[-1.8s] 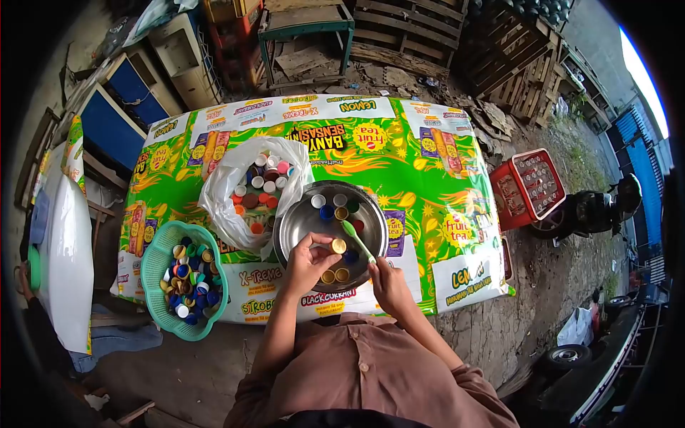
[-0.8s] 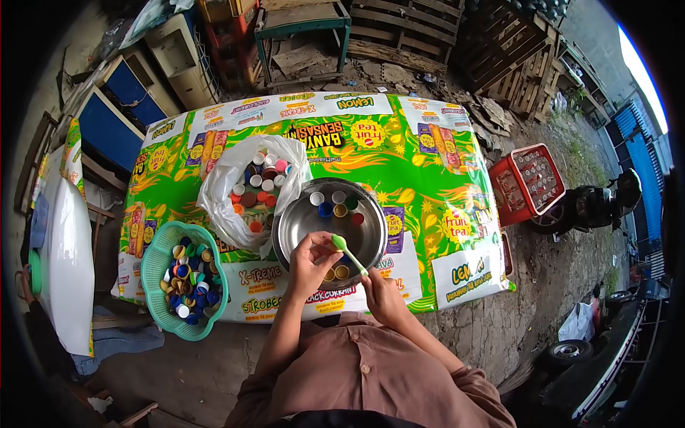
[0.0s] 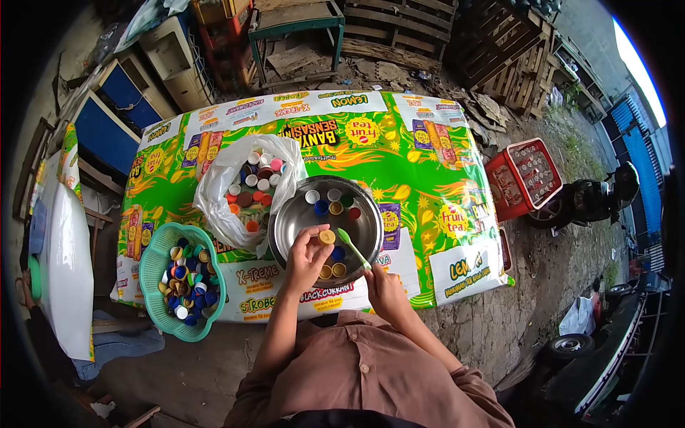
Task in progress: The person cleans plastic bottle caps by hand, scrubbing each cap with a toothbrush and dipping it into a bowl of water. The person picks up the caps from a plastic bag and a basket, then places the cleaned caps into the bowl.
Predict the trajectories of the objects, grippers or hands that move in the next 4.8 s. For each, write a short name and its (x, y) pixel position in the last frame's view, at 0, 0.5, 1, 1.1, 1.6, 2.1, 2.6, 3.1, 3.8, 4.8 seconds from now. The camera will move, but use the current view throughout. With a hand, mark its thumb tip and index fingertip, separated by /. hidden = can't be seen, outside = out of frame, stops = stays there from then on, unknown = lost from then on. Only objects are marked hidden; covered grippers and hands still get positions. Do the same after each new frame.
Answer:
green toothbrush: (356, 253) (360, 248) (368, 246) (369, 245) (344, 258) (343, 260) (348, 252) (356, 245) (379, 245) (361, 233)
left hand: (332, 246)/(328, 228) (323, 247)/(320, 232) (314, 235)/(318, 221) (321, 238)/(322, 222) (318, 244)/(325, 231) (309, 232)/(328, 243) (314, 226)/(332, 241) (327, 233)/(326, 225) (323, 236)/(327, 222) (313, 234)/(332, 240)
right hand: (367, 272)/(375, 277) (368, 268)/(375, 275) (377, 267)/(385, 273) (377, 265)/(384, 272) (356, 274)/(364, 277) (356, 276)/(365, 276) (358, 269)/(367, 270) (364, 264)/(371, 271) (385, 265)/(391, 271) (368, 255)/(374, 261)

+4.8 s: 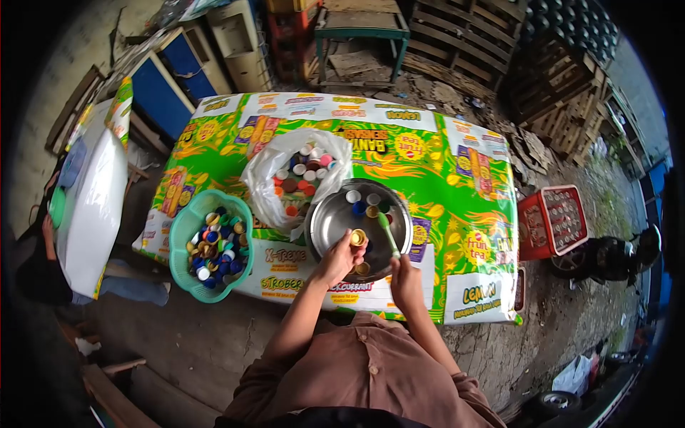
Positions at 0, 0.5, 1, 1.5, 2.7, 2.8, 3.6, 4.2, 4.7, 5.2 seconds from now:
green toothbrush: (391, 239) (399, 244) (415, 253) (418, 254) (395, 249) (381, 256) (389, 255) (392, 244) (400, 251) (405, 252)
gold bottle cap: (356, 238) (203, 250) hidden hidden hidden hidden hidden hidden hidden hidden
blue bottle cap: (363, 249) (363, 249) (363, 249) (375, 237) (369, 234) (367, 235) (372, 238) (373, 239) (361, 233) (371, 199)
left hand: (348, 229)/(364, 239) (207, 243)/(183, 234) (373, 256)/(370, 233) (372, 248)/(371, 230) (371, 241)/(354, 233) (371, 244)/(354, 237) (374, 247)/(359, 238) (375, 246)/(361, 235) (364, 239)/(360, 224) (366, 208)/(365, 189)
right hand: (393, 260)/(397, 267) (405, 264)/(408, 271) (416, 274)/(419, 283) (419, 275)/(420, 282) (396, 269)/(400, 272) (391, 272)/(395, 277) (391, 275)/(397, 277) (394, 265)/(401, 266) (404, 271)/(410, 275) (408, 273)/(414, 279)

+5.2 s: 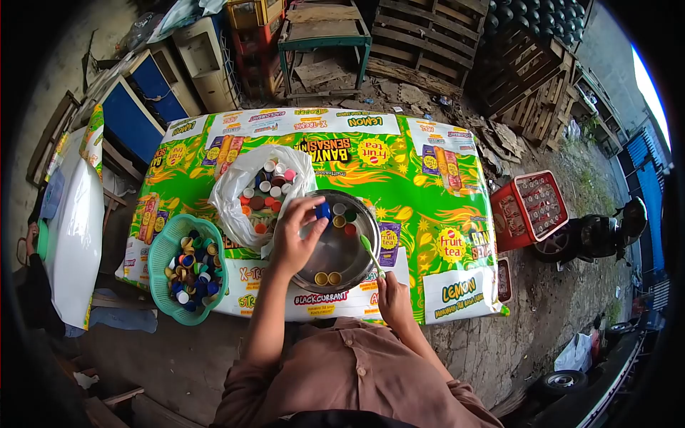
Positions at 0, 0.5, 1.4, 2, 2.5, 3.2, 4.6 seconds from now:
green toothbrush: (374, 258) (353, 264) (357, 263) (352, 275) (343, 285) (351, 269) (373, 260)
blue bottle cap: (322, 211) (331, 247) (327, 252) (332, 255) (323, 265) (288, 272) hidden
left hand: (325, 219)/(322, 201) (327, 252)/(330, 235) (316, 247)/(331, 250) (332, 262)/(335, 248) (313, 245)/(327, 271) (278, 262)/(290, 276) (326, 282)/(320, 275)
right hand: (379, 279)/(385, 284) (362, 283)/(368, 287) (361, 286)/(368, 286) (361, 291)/(368, 296) (365, 294)/(372, 289) (362, 286)/(370, 286) (381, 280)/(391, 285)

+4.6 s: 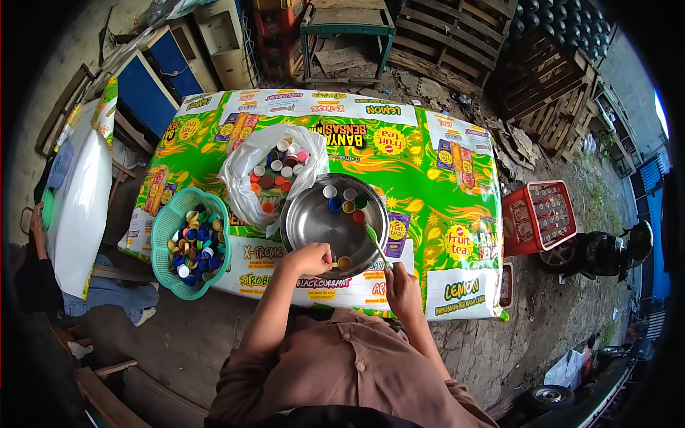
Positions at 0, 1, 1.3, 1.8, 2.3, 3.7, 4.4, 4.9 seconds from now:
green toothbrush: (380, 249) (384, 251) (384, 251) (373, 248) (353, 255) (354, 252) (358, 250) (358, 246)
gold bottle cap: (333, 264) (331, 232) (336, 232) (334, 233) (340, 235) (334, 234) stops
left hand: (330, 267)/(325, 260) (334, 239)/(338, 217) (336, 240)/(342, 215) (340, 241)/(335, 220) (343, 242)/(339, 229) (341, 243)/(333, 230) (338, 236)/(330, 228) (326, 227)/(342, 231)
right hand: (386, 270)/(395, 276) (389, 271)/(397, 276) (389, 271)/(396, 275) (380, 268)/(387, 271) (369, 269)/(377, 270) stops

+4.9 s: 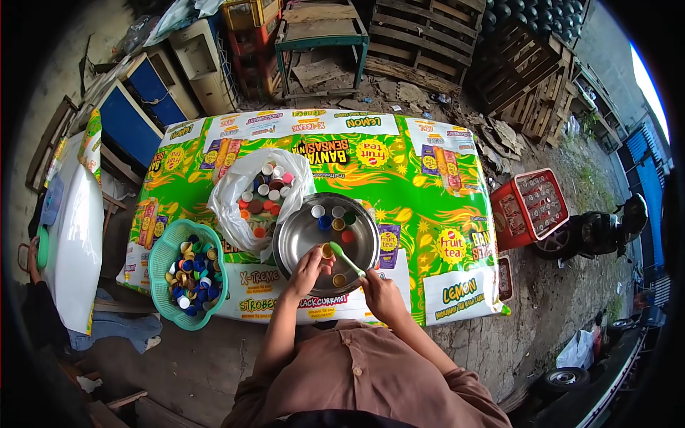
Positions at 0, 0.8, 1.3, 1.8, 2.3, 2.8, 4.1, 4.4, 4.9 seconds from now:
green toothbrush: (351, 263) (355, 260) (373, 258) (362, 259) (355, 263) (377, 264) (364, 265) (348, 269) (348, 270)
gold bottle cap: (326, 250) (326, 255) (325, 246) (267, 264) hidden hidden hidden hidden hidden
gold bottle cap: (339, 280) (339, 280) (339, 280) (339, 280) (339, 280) hidden (329, 259) stops
left hand: (317, 248)/(334, 250) (318, 242)/(329, 266) (324, 252)/(322, 240) (274, 268)/(261, 257) (229, 276)/(199, 261) (350, 276)/(335, 268) (335, 266)/(325, 249) (338, 265)/(318, 243) (335, 265)/(313, 242)
right hand: (360, 280)/(368, 282) (367, 277)/(374, 277) (380, 278)/(389, 282) (370, 279)/(376, 281) (364, 282)/(369, 286) (384, 285)/(390, 291) (372, 284)/(380, 290) (361, 287)/(366, 289) (358, 287)/(364, 288)

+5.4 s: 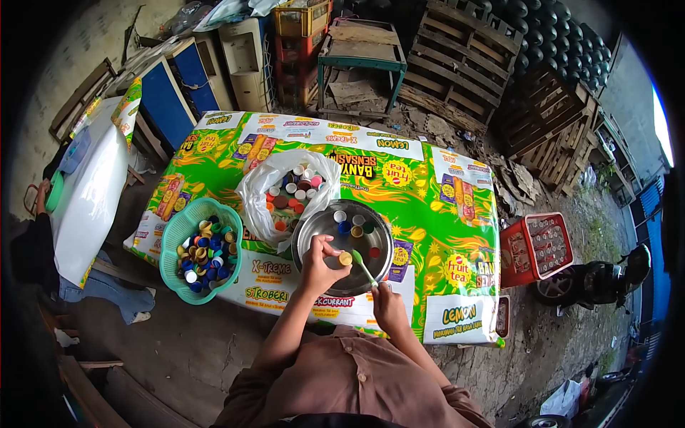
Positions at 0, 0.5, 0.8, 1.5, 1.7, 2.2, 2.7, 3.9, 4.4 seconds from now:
green toothbrush: (367, 272) (372, 267) (372, 267) (376, 269) (379, 265) (377, 265) (385, 266) (369, 261) (410, 271)
gold bottle cap: (345, 258) (351, 262) (353, 262) (356, 260) (356, 259) (346, 243) (350, 251) (196, 261) hidden
left hand: (348, 265)/(332, 240) (354, 269)/(339, 249) (354, 267)/(341, 245) (358, 266)/(343, 242) (358, 267)/(344, 241) (348, 251)/(349, 236) (356, 258)/(354, 247) (206, 268)/(186, 254) (373, 262)/(382, 246)
right hand: (372, 290)/(378, 292) (376, 287)/(382, 289) (378, 286)/(384, 290) (383, 284)/(390, 286) (386, 284)/(391, 288) (382, 284)/(388, 285) (389, 284)/(394, 289) (377, 279)/(383, 287) (410, 291)/(412, 300)

